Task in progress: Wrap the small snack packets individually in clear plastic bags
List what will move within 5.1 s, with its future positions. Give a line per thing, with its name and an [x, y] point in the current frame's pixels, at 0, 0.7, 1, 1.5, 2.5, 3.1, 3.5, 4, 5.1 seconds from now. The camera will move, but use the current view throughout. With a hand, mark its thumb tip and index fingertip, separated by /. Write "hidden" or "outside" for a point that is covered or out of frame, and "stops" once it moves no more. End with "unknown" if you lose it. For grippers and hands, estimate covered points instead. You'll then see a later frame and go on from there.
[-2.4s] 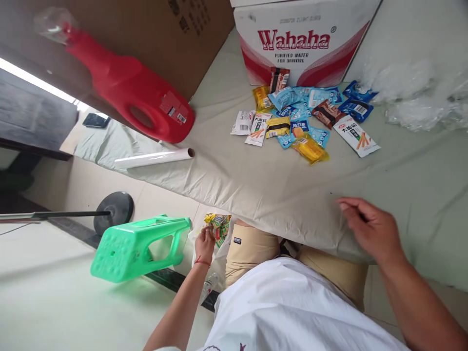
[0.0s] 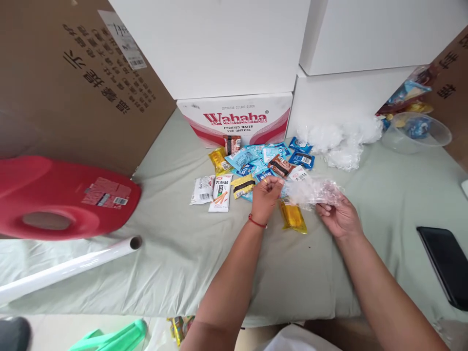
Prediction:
clear plastic wrap sheet: [313, 191] [315, 196] [311, 197] [305, 249] [296, 264] [299, 276] [298, 281] [301, 282] [287, 262]
left hand: [286, 178]/[282, 184] [293, 181]/[288, 194] [297, 184]/[288, 199] [250, 221]/[242, 229] [252, 270]/[244, 266] [239, 252]/[240, 254] [258, 260]/[254, 262] [256, 244]/[259, 263] [234, 220]/[240, 232]
right hand: [325, 196]/[328, 189] [353, 185]/[351, 187] [319, 199]/[319, 195] [358, 251]/[350, 248] [300, 235]/[292, 228] [281, 235]/[276, 239] [276, 237]/[272, 241] [263, 248]/[260, 248] [309, 334]/[294, 333]

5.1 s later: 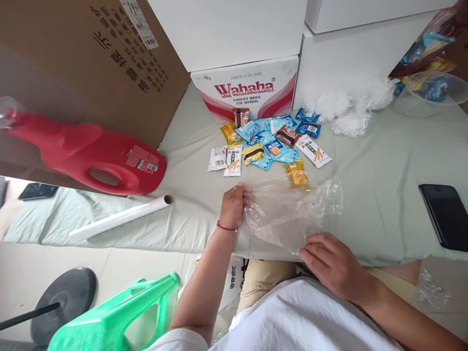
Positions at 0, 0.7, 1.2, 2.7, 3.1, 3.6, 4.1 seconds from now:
clear plastic wrap sheet: [291, 213] [311, 215] [293, 215] [300, 202] [308, 211] [301, 217] [291, 218]
left hand: [245, 180]/[250, 192] [293, 213]/[292, 215] [276, 192]/[274, 198] [266, 213]/[273, 198] [278, 211]/[285, 207] [277, 197]/[278, 187] [272, 203]/[266, 185]
right hand: [307, 257]/[295, 256] [287, 255]/[283, 256] [255, 290]/[253, 288] [285, 227]/[281, 216] [260, 258]/[254, 235] [261, 295]/[251, 258] [321, 233]/[317, 212]

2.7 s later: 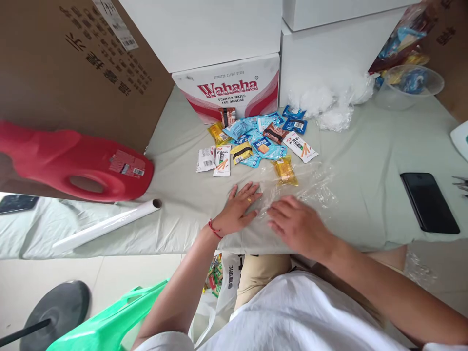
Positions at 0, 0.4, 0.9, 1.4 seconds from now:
clear plastic wrap sheet: [289, 197] [297, 205] [291, 211] [281, 213]
left hand: [257, 209]/[264, 194] [267, 207]/[274, 202] [267, 194]/[268, 184] [262, 199]/[256, 182]
right hand: [274, 222]/[270, 211] [253, 254]/[246, 232] [254, 289]/[243, 255] [311, 225]/[307, 205]

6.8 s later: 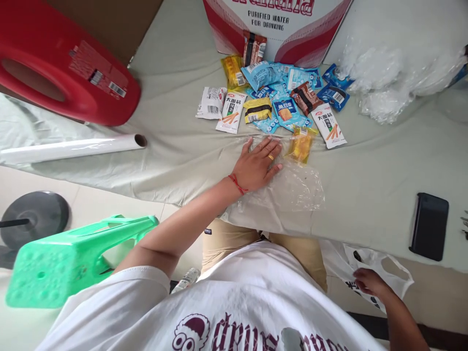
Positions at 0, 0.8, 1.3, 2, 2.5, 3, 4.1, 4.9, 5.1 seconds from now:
clear plastic wrap sheet: [282, 185] [274, 191] [288, 196] [304, 203] [302, 206] [298, 201] [298, 201] [294, 196] [293, 209]
yellow snack packet: [301, 145] [301, 145] [301, 145] [299, 148] [303, 143] hidden [282, 178] [287, 185] [287, 185]
left hand: [281, 166]/[284, 147] [269, 169]/[278, 158] [262, 174]/[268, 154] [260, 189]/[276, 181] [263, 183]/[266, 180] [275, 178]/[279, 160] [266, 170]/[273, 153] [261, 154]/[272, 137] [254, 161]/[256, 162]

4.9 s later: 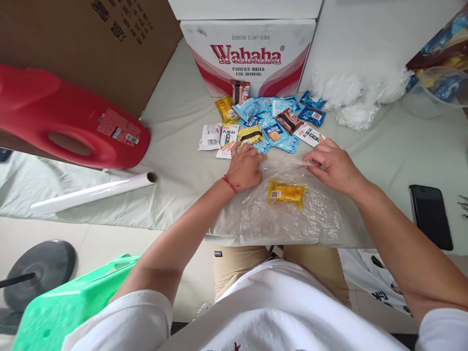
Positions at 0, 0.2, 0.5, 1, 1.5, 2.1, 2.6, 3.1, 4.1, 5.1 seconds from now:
clear plastic wrap sheet: [289, 205] [288, 215] [286, 218] [290, 215] [276, 207] [268, 201] [274, 201] [287, 194] [302, 201] [324, 188]
yellow snack packet: [287, 194] [287, 194] [287, 194] [287, 194] [279, 195] [274, 196] [276, 196] [282, 193] [297, 195] [321, 188]
left hand: [259, 172]/[267, 156] [254, 180]/[255, 180] [245, 221]/[255, 222] [260, 217]/[276, 209] [260, 216]/[266, 215] [250, 194]/[247, 197] [257, 198]/[245, 196] [285, 196]/[294, 195] [292, 204]/[289, 201] [334, 180]/[323, 174]
right hand: [306, 165]/[300, 165] [313, 189]/[302, 190] [316, 219]/[306, 213] [306, 239]/[297, 239] [288, 183]/[286, 187] [286, 183]/[284, 188] [287, 185]/[283, 187] [288, 186]/[286, 188] [304, 203]/[301, 201] [321, 197]/[318, 182]

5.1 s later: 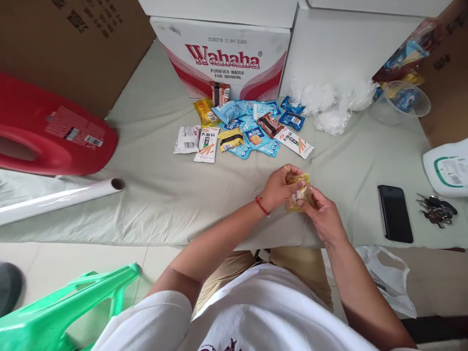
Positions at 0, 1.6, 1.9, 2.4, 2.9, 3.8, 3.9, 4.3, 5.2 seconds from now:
clear plastic wrap sheet: [298, 193] [387, 85] [388, 95] stops
yellow snack packet: [298, 192] [387, 84] [388, 95] stops
crumpled clear plastic wrap: [329, 123] [329, 123] [327, 120] [299, 157] [302, 158] [297, 153] [290, 158] [286, 162] [291, 159]
left hand: [310, 184]/[301, 178] [302, 172]/[300, 173] [298, 171]/[296, 166] [298, 158]/[291, 162] [287, 153]/[279, 157] [295, 168]/[294, 169] [293, 165]/[291, 167] [287, 153]/[281, 159] [286, 154]/[278, 159]
right hand: [298, 200]/[297, 186] [377, 107]/[370, 102] [332, 122]/[336, 114] [304, 153]/[305, 153] [309, 157]/[311, 157] [305, 155]/[300, 159] [292, 162]/[292, 160] [295, 159]/[296, 158] [308, 155]/[312, 156]

